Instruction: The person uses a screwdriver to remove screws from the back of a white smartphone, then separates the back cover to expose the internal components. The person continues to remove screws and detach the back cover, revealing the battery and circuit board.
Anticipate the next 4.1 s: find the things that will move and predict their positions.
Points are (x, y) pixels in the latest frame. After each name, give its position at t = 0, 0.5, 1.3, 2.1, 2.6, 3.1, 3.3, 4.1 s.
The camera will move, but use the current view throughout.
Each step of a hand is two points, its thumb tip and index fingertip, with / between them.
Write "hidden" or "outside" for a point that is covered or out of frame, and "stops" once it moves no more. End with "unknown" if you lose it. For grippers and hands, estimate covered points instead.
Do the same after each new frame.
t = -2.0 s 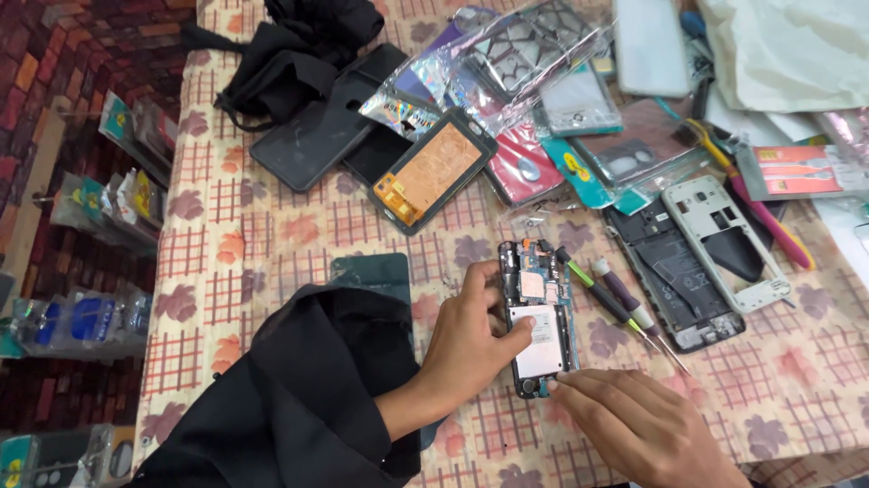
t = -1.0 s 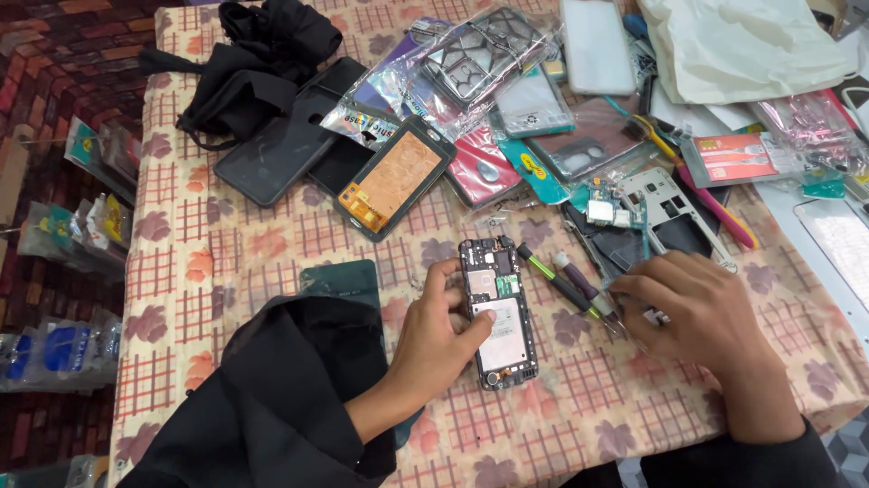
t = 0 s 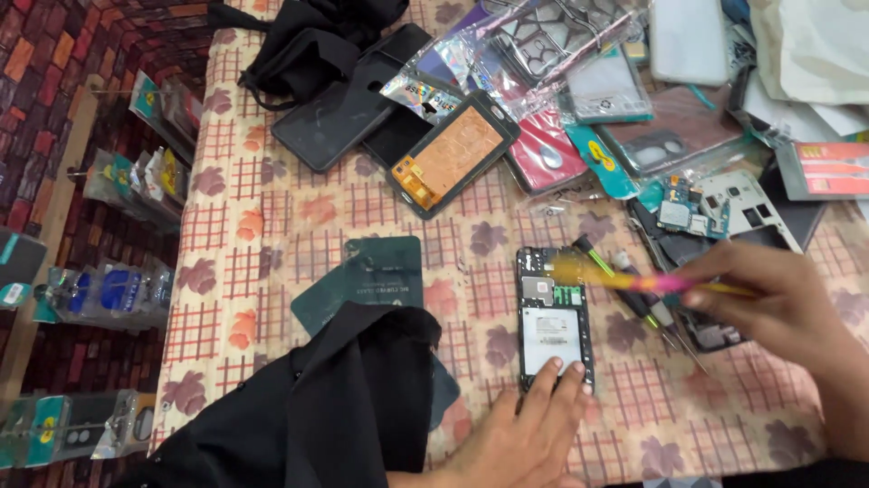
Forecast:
yellow and pink toothbrush: (654, 283) (614, 267) (638, 288) (664, 270) (669, 275) (667, 279) (703, 268) (555, 324)
left hand: (570, 436)/(577, 389) (568, 409)/(568, 396) (567, 409)/(563, 397) (564, 412)/(568, 394) (582, 408)/(557, 395) (572, 408)/(561, 390) (569, 409)/(564, 387) (575, 408)/(556, 394)
right hand: (693, 297)/(682, 274) (667, 303)/(653, 294) (691, 304)/(672, 296) (712, 296)/(694, 286) (711, 293)/(699, 280) (707, 290)/(702, 276) (678, 302)/(677, 246) (592, 304)/(561, 262)

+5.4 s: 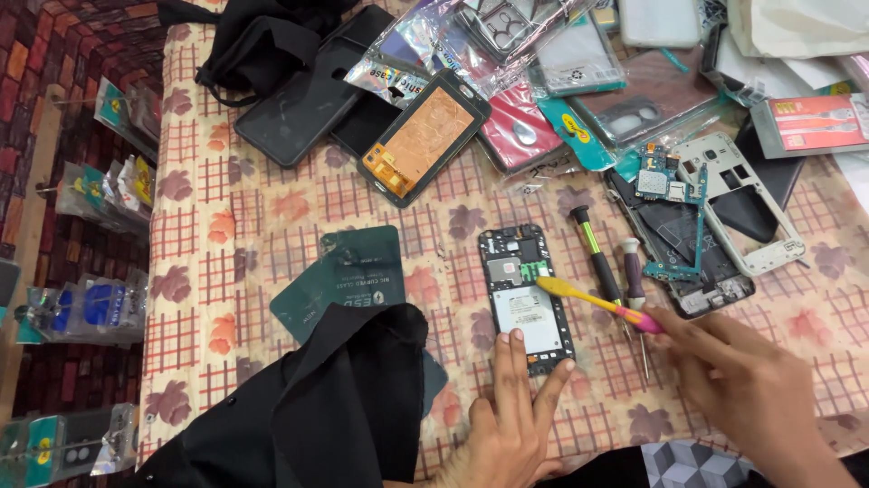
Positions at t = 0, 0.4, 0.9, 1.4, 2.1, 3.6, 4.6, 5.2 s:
yellow and pink toothbrush: (627, 314) (631, 358) (618, 330) (642, 433) (614, 426) (610, 294) (594, 268) (593, 297)
left hand: (568, 448)/(564, 351) (529, 388)/(560, 346) (552, 438)/(528, 362) (466, 382)/(515, 354) (472, 361)/(517, 337) (505, 422)/(512, 342) (521, 419)/(516, 356) (514, 410)/(511, 356)
right hand: (666, 349)/(656, 312) (671, 388)/(657, 339) (651, 374)/(647, 334) (682, 463)/(687, 448) (644, 459)/(650, 434) (639, 340)/(637, 308) (628, 315)/(617, 284) (640, 325)/(630, 288)

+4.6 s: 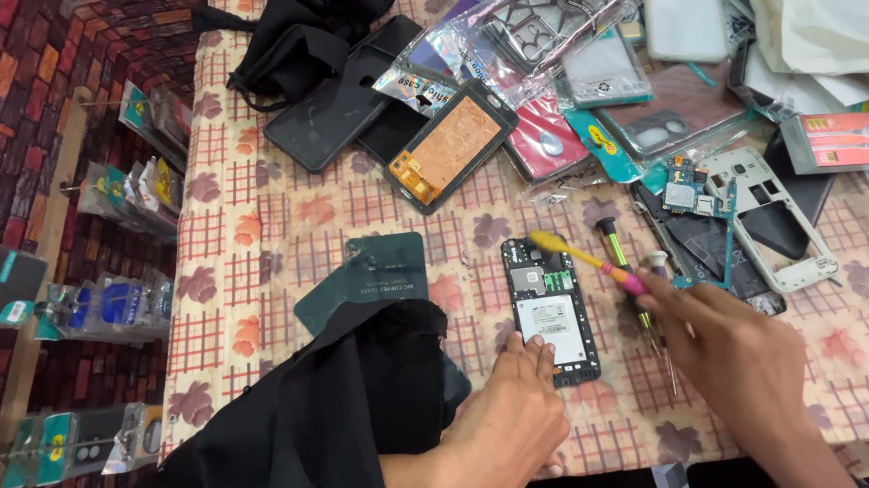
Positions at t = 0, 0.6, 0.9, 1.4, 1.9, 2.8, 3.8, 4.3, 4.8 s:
teal circuit board: (702, 205) (702, 205) (702, 205) (702, 205) (702, 205) (715, 189) (545, 278) (558, 269) (553, 283)
yellow and pink toothbrush: (615, 274) (616, 301) (633, 310) (688, 279) (760, 256) hidden (788, 203) stops
left hand: (536, 424)/(531, 362) (528, 416)/(525, 361) (513, 412)/(527, 358) (531, 441)/(516, 381) (517, 417)/(516, 369) (539, 415)/(556, 359) (551, 415)/(575, 381) (527, 424)/(520, 407) (527, 426)/(522, 407)
right hand: (645, 322)/(635, 292) (658, 333)/(648, 296) (672, 348)/(673, 312) (707, 331)/(695, 311) (766, 294)/(769, 281) (725, 211)/(754, 147) (568, 298)/(559, 232) (584, 289)/(576, 256) (575, 296)/(566, 265)

